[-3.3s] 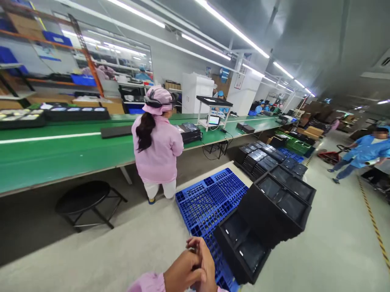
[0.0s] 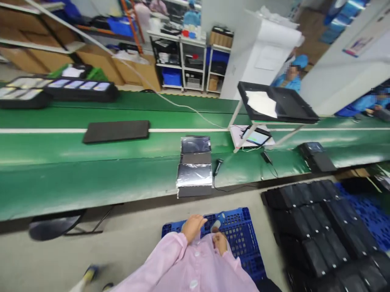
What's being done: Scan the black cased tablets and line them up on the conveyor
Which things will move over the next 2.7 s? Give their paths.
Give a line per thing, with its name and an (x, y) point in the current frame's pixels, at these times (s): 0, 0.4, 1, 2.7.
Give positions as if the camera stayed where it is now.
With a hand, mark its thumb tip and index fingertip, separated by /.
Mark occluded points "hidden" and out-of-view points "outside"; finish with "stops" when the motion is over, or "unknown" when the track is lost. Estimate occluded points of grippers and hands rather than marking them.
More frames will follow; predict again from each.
black handheld barcode scanner: (218, 167) (218, 167) (218, 167) (266, 165)
right hand: (210, 239)/(214, 243) (245, 221)/(248, 223) (250, 194)/(249, 201) (267, 167)/(268, 168)

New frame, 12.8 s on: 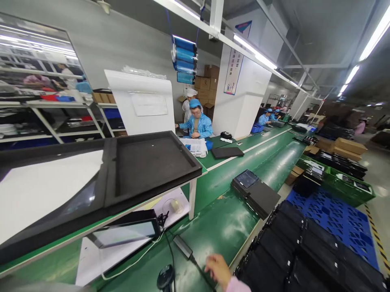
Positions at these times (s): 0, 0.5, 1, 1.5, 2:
black handheld barcode scanner: (166, 278) (166, 278) (166, 278) (168, 274) outside

